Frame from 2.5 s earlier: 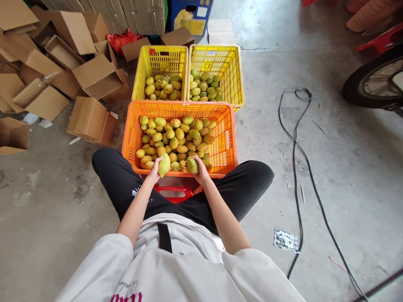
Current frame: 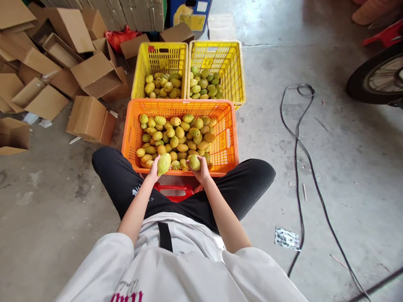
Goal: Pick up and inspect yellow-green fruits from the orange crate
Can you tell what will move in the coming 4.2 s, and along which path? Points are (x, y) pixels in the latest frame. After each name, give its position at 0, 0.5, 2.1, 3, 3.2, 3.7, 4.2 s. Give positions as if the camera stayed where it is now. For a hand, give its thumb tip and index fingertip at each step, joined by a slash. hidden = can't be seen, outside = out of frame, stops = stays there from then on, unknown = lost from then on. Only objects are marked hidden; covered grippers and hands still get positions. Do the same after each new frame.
left hand: (160, 153)/(167, 156) (169, 158)/(167, 156) (162, 156)/(164, 156) unknown
right hand: (197, 153)/(193, 157) (189, 156)/(192, 156) (189, 157)/(191, 158) (187, 158)/(190, 158) (186, 159)/(190, 158) (194, 153)/(190, 156) (189, 157)/(192, 156)

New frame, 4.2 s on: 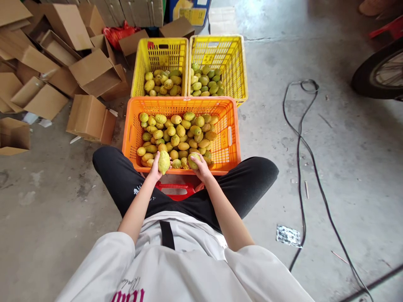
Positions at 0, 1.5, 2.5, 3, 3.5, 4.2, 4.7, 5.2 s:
left hand: (160, 151)/(166, 154) (169, 156)/(164, 157) (161, 154)/(169, 154) (167, 155)/(166, 156) (161, 152)/(168, 154) (166, 153)/(167, 156) (161, 153)/(168, 154) (162, 152)/(168, 155)
right hand: (190, 156)/(193, 155) (192, 155)/(191, 154) (193, 154)/(193, 155) (187, 158)/(188, 156) (195, 153)/(192, 156) (190, 156)/(194, 155) (197, 151)/(194, 154) (195, 152)/(192, 153)

